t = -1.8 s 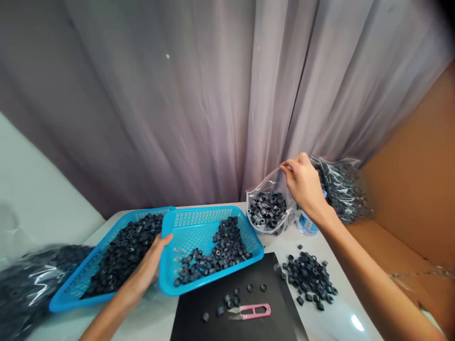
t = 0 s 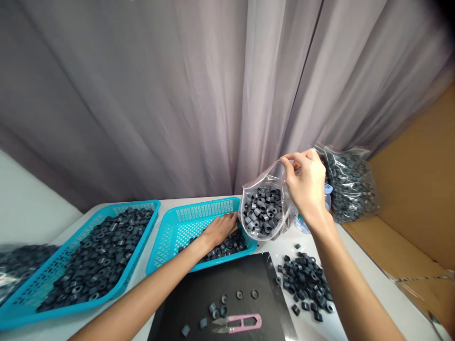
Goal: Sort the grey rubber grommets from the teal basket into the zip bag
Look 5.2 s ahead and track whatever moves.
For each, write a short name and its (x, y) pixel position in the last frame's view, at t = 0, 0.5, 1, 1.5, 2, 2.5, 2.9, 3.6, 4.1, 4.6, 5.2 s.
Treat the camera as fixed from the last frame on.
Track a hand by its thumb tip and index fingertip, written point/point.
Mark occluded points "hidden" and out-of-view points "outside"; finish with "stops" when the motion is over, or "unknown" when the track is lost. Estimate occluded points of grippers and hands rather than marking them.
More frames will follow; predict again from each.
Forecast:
clear zip bag of grommets: (264, 206) (259, 211) (261, 216) (267, 195) (274, 189) (272, 188) (271, 188) (269, 187) (266, 187) (271, 187) (270, 187)
handful of grey grommets: hidden (219, 212) (255, 190) (279, 173) hidden hidden hidden hidden hidden hidden hidden
handful of grey grommets: hidden hidden hidden hidden hidden hidden hidden (224, 210) (273, 143) (284, 161) hidden
left hand: (236, 224)/(239, 222) (222, 213)/(221, 217) (262, 189)/(256, 199) (289, 178)/(275, 173) (226, 203)/(227, 203) (244, 254)/(242, 229) (239, 239)/(240, 236) (225, 208)/(223, 216) (270, 148)/(265, 160) (294, 162)/(280, 162) (197, 261)/(201, 227)
right hand: (287, 159)/(282, 164) (284, 161)/(276, 165) (281, 162)/(274, 165) (290, 142)/(282, 149) (297, 143)/(294, 145) (293, 142)/(289, 144) (292, 140)/(287, 144) (293, 142)/(286, 146) (290, 139)/(283, 146) (293, 137)/(287, 142) (287, 142)/(284, 146)

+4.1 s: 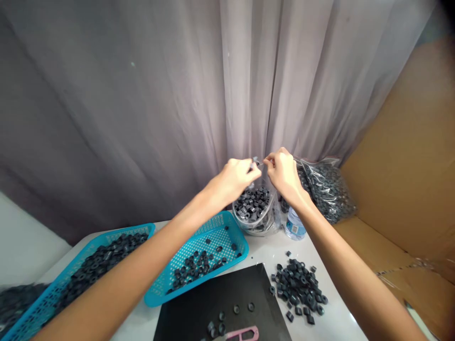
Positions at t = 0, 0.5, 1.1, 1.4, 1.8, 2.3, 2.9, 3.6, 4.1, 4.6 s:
clear zip bag of grommets: (255, 203) (259, 202) (259, 202) (257, 202) (257, 202) (256, 203) (254, 204) (265, 207) stops
handful of grey grommets: (254, 167) (267, 178) hidden hidden hidden hidden hidden hidden hidden hidden
left hand: (252, 171)/(250, 180) (275, 179)/(265, 179) (196, 282)/(199, 247) (215, 285)/(217, 252) (217, 264)/(222, 256) unknown

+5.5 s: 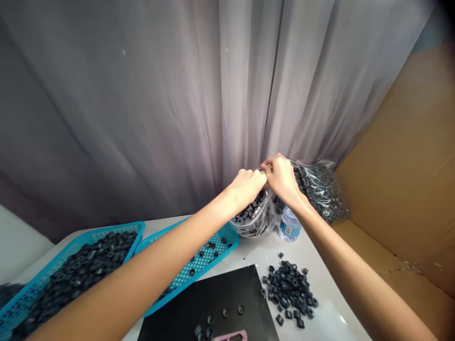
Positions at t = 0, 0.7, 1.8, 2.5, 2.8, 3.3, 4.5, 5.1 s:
handful of grey grommets: hidden hidden (171, 288) (256, 197) hidden hidden hidden hidden
left hand: (259, 182)/(259, 182) (189, 246)/(189, 242) (170, 308)/(171, 299) (258, 197)/(260, 201) (248, 185)/(253, 185) (205, 283)/(215, 251) (218, 238)/(231, 234) (234, 253)/(235, 251)

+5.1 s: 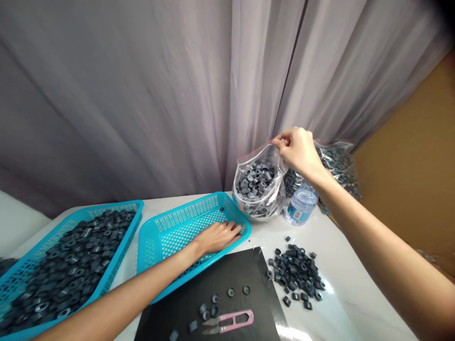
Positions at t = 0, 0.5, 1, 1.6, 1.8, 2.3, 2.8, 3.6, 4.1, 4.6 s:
clear zip bag of grommets: (259, 185) (259, 185) (258, 187) (259, 183) (262, 185) (265, 211) (266, 210) (269, 190) (271, 178) (266, 176)
handful of grey grommets: (233, 230) (233, 233) (259, 159) hidden hidden hidden hidden hidden hidden hidden
left hand: (236, 235)/(237, 232) (234, 232)/(234, 237) (267, 158)/(254, 168) (263, 144)/(263, 158) (228, 150)/(226, 165) (222, 212)/(221, 204) (220, 189)/(220, 191) (245, 267)/(254, 183) (266, 197)/(252, 165) (269, 180)/(247, 158)
right hand: (275, 142)/(273, 147) (277, 144)/(273, 148) (278, 141)/(273, 146) (281, 137)/(276, 141) (284, 139)/(279, 143) (290, 157)/(283, 160) (289, 157)/(284, 159) unknown

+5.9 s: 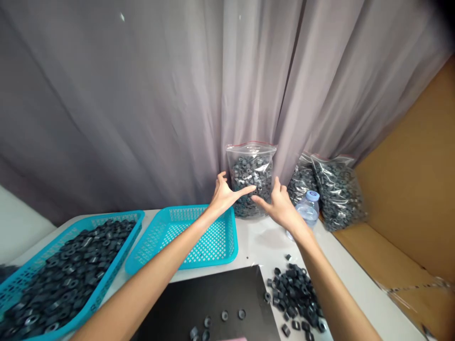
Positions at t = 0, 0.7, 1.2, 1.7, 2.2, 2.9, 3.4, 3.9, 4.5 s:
clear zip bag of grommets: (251, 180) (256, 193) stops
pink thread snips: hidden outside (257, 329) (260, 317) (275, 325) (276, 330) (277, 334) (276, 337) (275, 332)
grey rubber grommet: (207, 321) (207, 321) (207, 321) (214, 315) outside outside outside outside outside
left hand: (254, 188)/(229, 173) outside (216, 336)/(224, 319) (223, 316)/(223, 319) outside/(258, 331) outside/(257, 331) outside outside outside
right hand: (254, 196)/(275, 177) outside outside (266, 331)/(264, 340) outside/(266, 335) outside outside outside outside

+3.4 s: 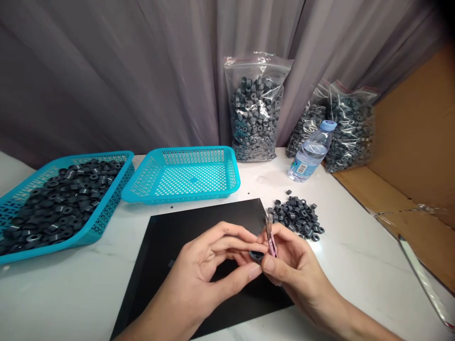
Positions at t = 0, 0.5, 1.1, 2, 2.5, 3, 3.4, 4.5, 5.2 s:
pink thread snips: (270, 237) (270, 238) (267, 236) (272, 241) (276, 238) (275, 239) (271, 236) (261, 262) (261, 260)
grey rubber grommet: (257, 256) (258, 256) (251, 251) (256, 260) (254, 250) (255, 252) (246, 246) (244, 256) (247, 256)
left hand: (263, 265)/(254, 244) (264, 266)/(253, 244) (244, 257)/(253, 245) (249, 270)/(254, 264) (254, 251)/(256, 248) (251, 252)/(257, 246) (245, 244)/(250, 237) (245, 254)/(249, 245) (246, 259)/(251, 245)
right hand: (261, 261)/(259, 245) (262, 259)/(260, 252) (262, 254)/(257, 258) (264, 257)/(262, 268) (261, 257)/(261, 244) (262, 256)/(259, 247) (276, 249)/(261, 234) (274, 274)/(266, 236) (272, 268)/(266, 237)

